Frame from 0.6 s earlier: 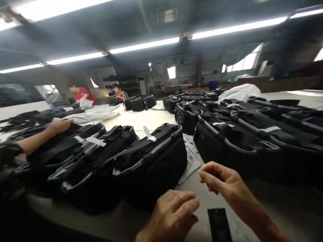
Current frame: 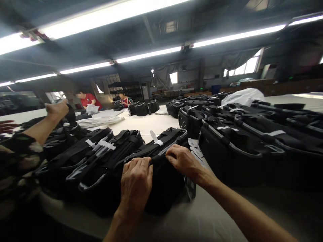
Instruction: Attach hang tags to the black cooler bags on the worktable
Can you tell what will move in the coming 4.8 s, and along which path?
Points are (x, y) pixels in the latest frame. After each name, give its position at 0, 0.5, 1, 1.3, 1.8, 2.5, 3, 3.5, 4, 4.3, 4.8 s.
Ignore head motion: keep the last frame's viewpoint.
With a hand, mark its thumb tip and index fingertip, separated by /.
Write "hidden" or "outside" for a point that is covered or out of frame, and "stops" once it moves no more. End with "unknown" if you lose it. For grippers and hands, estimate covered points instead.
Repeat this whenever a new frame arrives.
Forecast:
black hang tag with string: (190, 188) (185, 181) (184, 188) (185, 187) (196, 191) hidden hidden hidden (175, 173) (180, 169) (174, 181)
left hand: (149, 165)/(151, 160) (149, 163)/(153, 162) (152, 165)/(156, 163) (151, 165)/(155, 169) (159, 180)/(163, 182) (170, 178)/(173, 178) (172, 186)/(178, 181) (170, 176)/(175, 182) (171, 178)/(177, 181) (173, 180)/(178, 176) (169, 179)/(174, 180)
right hand: (167, 156)/(166, 159) (164, 154)/(162, 159) (162, 159)/(159, 155) (161, 162)/(156, 155) (177, 175)/(174, 167) (185, 167)/(177, 163) (181, 182)/(176, 177) (180, 193)/(174, 182) (177, 182)/(174, 180) (177, 177)/(173, 182) (178, 172)/(178, 177)

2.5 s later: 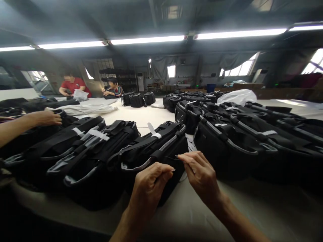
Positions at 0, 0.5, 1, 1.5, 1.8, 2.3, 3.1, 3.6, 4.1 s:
black hang tag with string: hidden hidden hidden (175, 168) (179, 164) (174, 176) (168, 162) stops
left hand: (170, 173)/(173, 173) (170, 181)/(177, 175) (169, 171)/(174, 176) (171, 172)/(176, 175) (172, 174)/(178, 170) (170, 174)/(175, 175) (170, 174)/(174, 181) (165, 175)/(172, 176) (166, 174)/(172, 172)
right hand: (185, 162)/(176, 158) (179, 176)/(175, 172) (178, 187)/(172, 176) (176, 176)/(173, 174) (176, 172)/(171, 176) (178, 167)/(176, 172) (177, 169)/(174, 170) (169, 172)/(169, 173) (171, 169)/(173, 174)

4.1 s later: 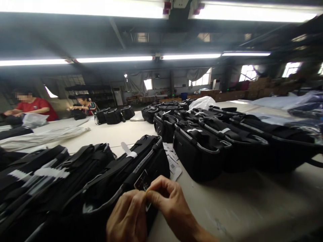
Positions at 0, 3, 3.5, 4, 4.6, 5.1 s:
bundle of white strips: hidden hidden (141, 142) (133, 131) (139, 199) outside
right hand: (146, 193)/(150, 197) (150, 139)/(152, 138) (146, 146)/(147, 145) (141, 137)/(141, 139) (136, 199)/(137, 217) unknown

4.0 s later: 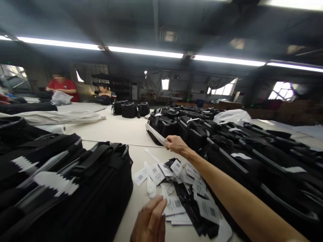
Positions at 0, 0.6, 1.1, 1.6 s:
bundle of white strips: (156, 134) outside hidden hidden
left hand: (159, 211)/(167, 200) outside unknown
right hand: (165, 144)/(165, 147) outside unknown

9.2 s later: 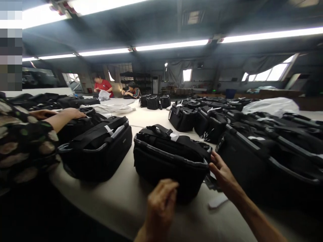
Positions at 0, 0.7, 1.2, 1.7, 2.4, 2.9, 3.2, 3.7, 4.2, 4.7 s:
black hang tag with string: hidden hidden hidden hidden (231, 188) (282, 230) (270, 233) (197, 202) (167, 158) hidden

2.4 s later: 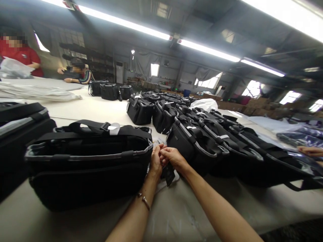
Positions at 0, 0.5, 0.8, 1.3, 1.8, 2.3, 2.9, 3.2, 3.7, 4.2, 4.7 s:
black hang tag with string: (169, 175) (195, 199) (185, 209) (115, 215) (90, 163) hidden hidden hidden hidden hidden (39, 195)
left hand: (159, 144)/(162, 145) (152, 139)/(157, 139) (166, 154)/(176, 154) (4, 211)/(26, 194) (39, 169)/(51, 165) (37, 173)/(52, 166) (32, 172)/(44, 152) (43, 169)/(54, 155) (37, 163)/(40, 164) (7, 169)/(23, 163) outside
right hand: (158, 151)/(160, 156) (169, 175)/(168, 178) (169, 178)/(172, 185) (100, 193)/(110, 190) (103, 167)/(102, 177) (92, 163)/(92, 170) (86, 161)/(82, 165) (81, 161)/(79, 163) (73, 161)/(69, 163) (70, 163)/(63, 165) (49, 207)/(68, 184)

